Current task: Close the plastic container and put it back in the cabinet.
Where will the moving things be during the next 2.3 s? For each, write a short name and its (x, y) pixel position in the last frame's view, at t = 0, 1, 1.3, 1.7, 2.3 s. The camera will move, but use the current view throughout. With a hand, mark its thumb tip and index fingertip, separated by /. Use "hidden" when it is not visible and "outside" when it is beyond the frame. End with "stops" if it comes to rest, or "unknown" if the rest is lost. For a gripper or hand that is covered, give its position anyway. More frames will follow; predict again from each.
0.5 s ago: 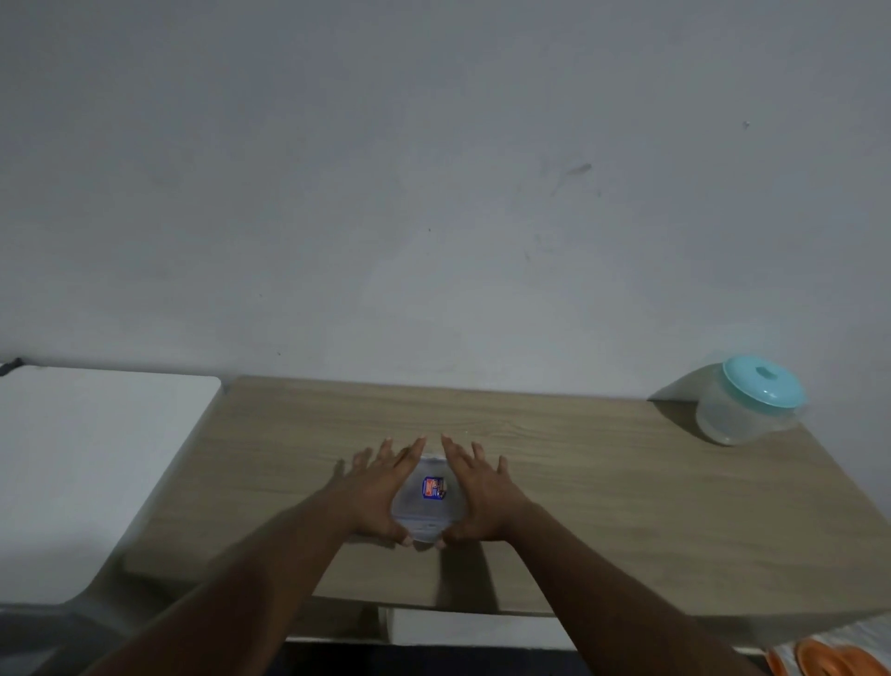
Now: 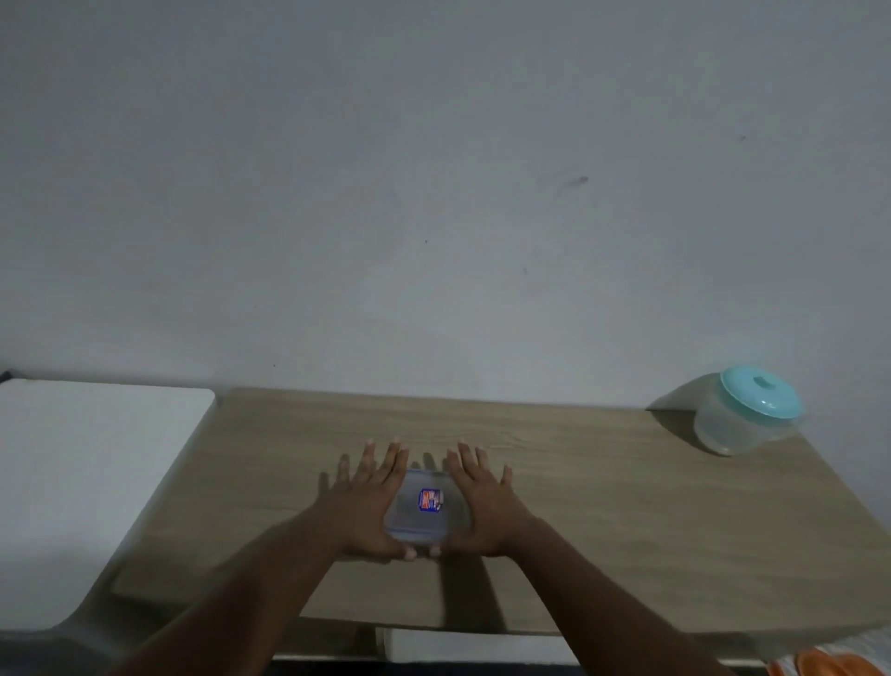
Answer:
clear plastic container with blue-rimmed lid: (429, 507) (452, 515) (525, 536) (638, 669) outside
left hand: (417, 552)/(401, 445) (441, 550)/(416, 484) (524, 589)/(486, 506) outside/(598, 634) outside/(572, 669)
right hand: (433, 543)/(451, 448) (477, 518)/(502, 490) (557, 544)/(574, 510) (676, 675)/(679, 619) outside/(625, 648)

